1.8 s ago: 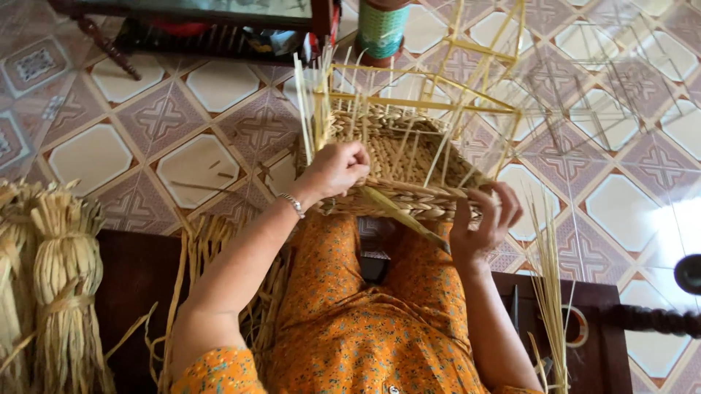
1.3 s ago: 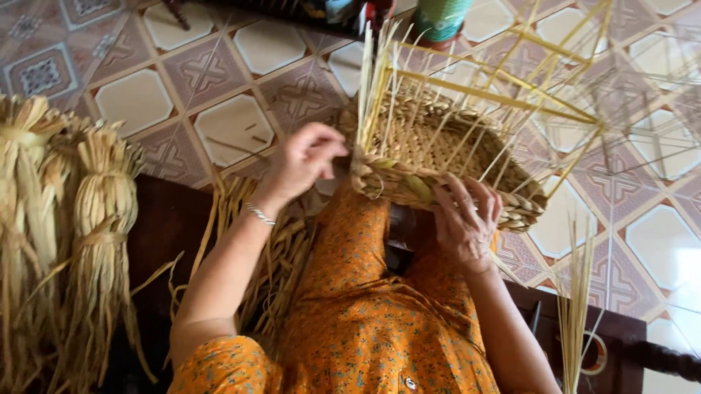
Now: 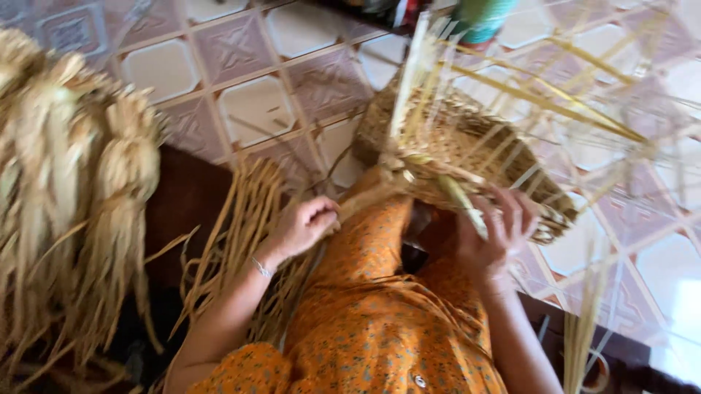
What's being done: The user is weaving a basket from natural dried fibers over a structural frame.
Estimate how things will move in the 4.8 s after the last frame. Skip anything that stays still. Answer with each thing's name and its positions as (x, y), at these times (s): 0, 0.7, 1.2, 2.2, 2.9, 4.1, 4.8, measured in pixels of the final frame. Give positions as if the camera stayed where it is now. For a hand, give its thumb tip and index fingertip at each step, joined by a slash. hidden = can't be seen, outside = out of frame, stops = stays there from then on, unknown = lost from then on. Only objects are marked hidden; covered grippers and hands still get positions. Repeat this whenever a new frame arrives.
woven basket with yellow frame: (471, 153) (477, 144) (483, 143) (481, 143) (482, 141) (477, 142) (476, 144)
greenish dried fiber strand: (460, 200) (474, 221) (457, 197) (469, 195) (612, 210) (479, 246) (478, 181)
tan dried fiber strand: (367, 198) (483, 183) (557, 247) (586, 290) (595, 229) (473, 186) (599, 267)
left hand: (334, 216)/(337, 214) (444, 164)/(451, 150) (439, 182)/(442, 171) (457, 160)/(465, 161) (444, 189)/(456, 173) (463, 163)/(450, 163) (462, 162)/(456, 152)
right hand: (464, 210)/(473, 197) outside (459, 176)/(469, 172) (476, 210)/(487, 200) (506, 179)/(517, 178) (481, 191)/(492, 202) (511, 183)/(509, 172)

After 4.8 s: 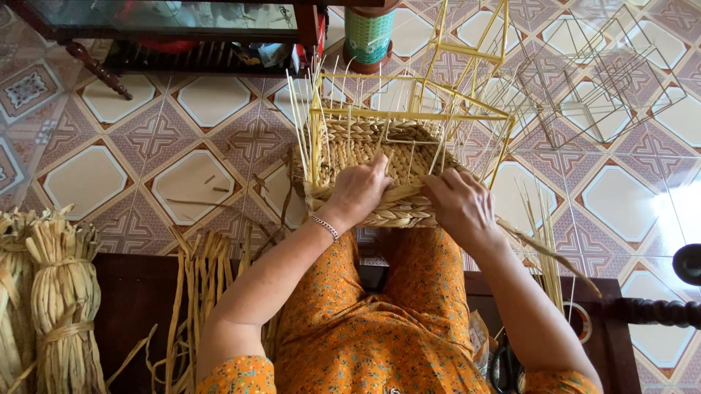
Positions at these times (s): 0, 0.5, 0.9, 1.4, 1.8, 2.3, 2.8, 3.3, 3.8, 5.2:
woven basket with yellow frame: (392, 159) (388, 156) (389, 160) (391, 159) (388, 159) (388, 161) (386, 161) (382, 160) (376, 158) (371, 158)
greenish dried fiber strand: (405, 190) (500, 236) (412, 196) (410, 202) (442, 245) (414, 214) (411, 211) (409, 214) (437, 249) (424, 204)
tan dried fiber strand: (526, 241) (522, 246) (528, 203) (460, 101) (360, 102) (348, 124) (352, 134) (414, 173) (423, 203) (504, 219)
left hand: (390, 177)/(382, 169) (405, 204)/(398, 186) (396, 195)/(391, 194) (395, 174)/(388, 173) (391, 187)/(394, 190) (391, 191)/(391, 192) (403, 185)/(385, 187) (396, 179)/(391, 184) (379, 172)/(377, 173) (397, 170)/(384, 187)
right hand: (429, 186)/(425, 177) (420, 187)/(424, 184) (430, 180)/(425, 179) (410, 202)/(413, 201) (409, 177)/(411, 160) (407, 182)/(409, 159) (411, 177)/(409, 170) (441, 196)/(437, 199) (482, 206)/(466, 207) (442, 198)/(445, 194)

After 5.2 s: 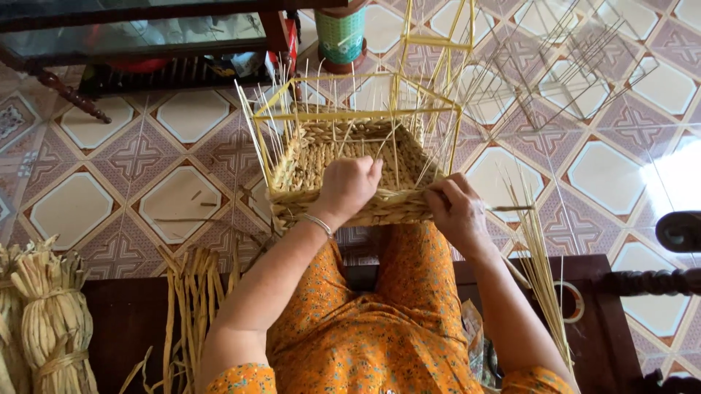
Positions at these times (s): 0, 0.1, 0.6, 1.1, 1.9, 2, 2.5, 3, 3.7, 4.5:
greenish dried fiber strand: (411, 199) (411, 198) (413, 200) (442, 237) (372, 156) (383, 139) (387, 140) (386, 122) stops
tan dried fiber strand: (493, 209) (495, 210) (505, 212) (530, 189) (430, 243) (420, 231) (451, 266) (496, 197) (427, 196) (439, 207)
left hand: (384, 167)/(372, 184) (380, 163)/(376, 170) (382, 178)/(384, 177) (395, 211)/(385, 201) (380, 183)/(378, 166) (380, 178)/(378, 171) (389, 181)/(392, 180) (401, 211)/(402, 203) (393, 193)/(390, 197) (400, 188)/(415, 183)
right hand: (429, 192)/(432, 188) (428, 195)/(430, 190) (432, 197)/(433, 192) (441, 170)/(452, 177) (411, 197)/(421, 196) (416, 206)/(421, 202) (424, 213)/(424, 208) (427, 187)/(438, 190) (417, 195)/(440, 203) (451, 218)/(447, 213)

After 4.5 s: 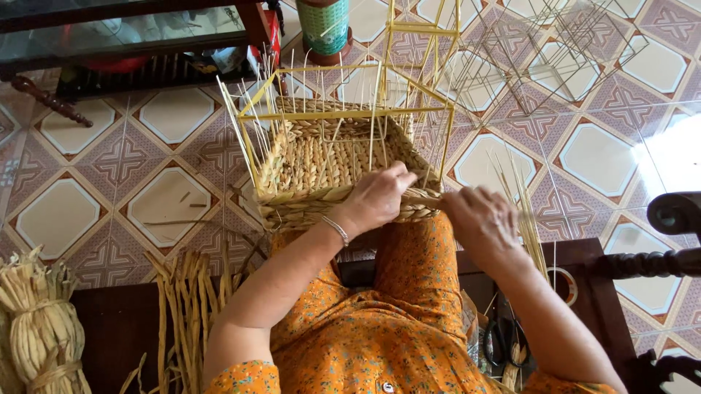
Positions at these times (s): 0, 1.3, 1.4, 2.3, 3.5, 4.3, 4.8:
woven basket with yellow frame: (342, 156) (331, 158) (330, 158) (334, 160) (329, 162) stops
tan dried fiber strand: (433, 200) (415, 202) (416, 203) (433, 181) (416, 198) (428, 152) (416, 122)
left hand: (393, 183)/(407, 178) (392, 182)/(387, 184) (393, 178)/(390, 171) (416, 211)/(410, 200) (406, 182)/(399, 176) (413, 181)/(413, 171) (421, 182)/(413, 184)
right hand: (445, 212)/(441, 206) (417, 195)/(437, 200) (419, 198)/(435, 203) (435, 175)/(441, 178) (420, 198)/(432, 200) (444, 175)/(448, 171) (430, 155)/(424, 152)

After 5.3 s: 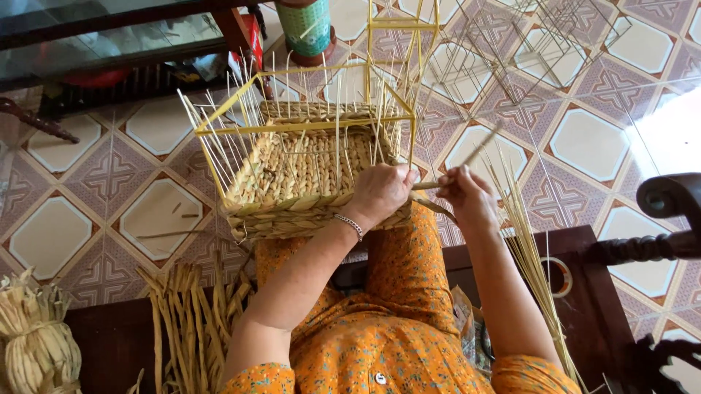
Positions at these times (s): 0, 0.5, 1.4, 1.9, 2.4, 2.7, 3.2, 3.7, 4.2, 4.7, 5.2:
woven basket with yellow frame: (313, 165) (314, 162) (328, 152) (323, 155) (321, 153) (328, 151) (326, 153) (336, 156) (326, 158) (333, 157) (317, 167)
tan dried fiber strand: (460, 170) (371, 204) (410, 247) (396, 242) (389, 234) (404, 238) (392, 243) (412, 233) (405, 234) (399, 239) (395, 272)
long dried fiber strand: hidden hidden hidden hidden hidden hidden hidden hidden (231, 281) (270, 225) (281, 211)
left hand: (417, 171)/(404, 186) (412, 189)/(409, 184) (406, 215)/(418, 203) (410, 181)/(401, 156) (375, 186)/(372, 185) (368, 183)/(353, 189) (352, 192)/(347, 190) (206, 254)/(206, 251) (248, 251)/(246, 251) (287, 237)/(293, 231) (395, 196)/(399, 191)
right hand: (463, 167)/(448, 174) (424, 215)/(425, 204) (425, 168)/(430, 158) (419, 172)/(423, 163) (418, 171)/(424, 158) (421, 172)/(432, 161) (417, 202)/(405, 178) (434, 190)/(418, 185) (425, 191)/(410, 187) (432, 198)/(419, 189) (414, 212)/(405, 204)

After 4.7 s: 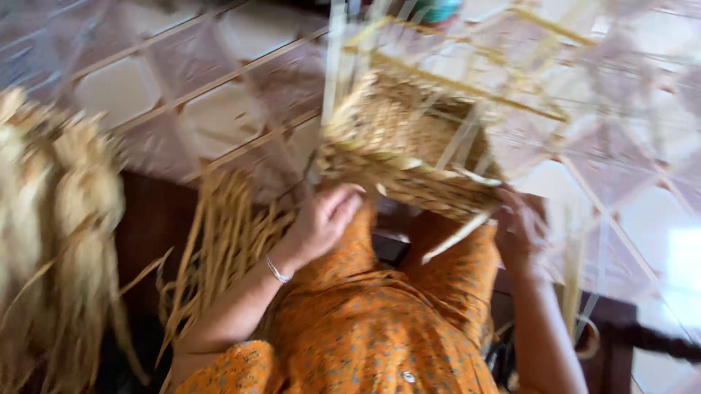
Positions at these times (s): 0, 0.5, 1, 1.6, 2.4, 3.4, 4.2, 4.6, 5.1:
woven basket with yellow frame: (418, 134) (412, 138) (401, 141) (404, 140) (405, 140) (412, 140) stops
tan dried fiber strand: (458, 235) (454, 266) (479, 172) (430, 164) hidden hidden hidden hidden hidden
long dried fiber strand: (340, 181) (360, 170) (339, 170) (448, 201) (388, 178) (292, 74) (308, 183) (319, 170) (318, 222)
left hand: (354, 198)/(360, 193) (481, 193)/(487, 189) (469, 178)/(466, 181) (477, 222)/(479, 211) (431, 239)/(429, 212) (447, 184)/(448, 192) (409, 191)/(413, 180) (429, 205)/(419, 198) (432, 179)/(434, 174)
right hand: (505, 206)/(501, 193) (489, 214)/(489, 204) (493, 198)/(496, 189) (475, 190)/(476, 184) (468, 186)/(469, 177) (480, 185)/(479, 180) (460, 173)/(469, 172) (456, 196)/(454, 177) (457, 191)/(461, 180)

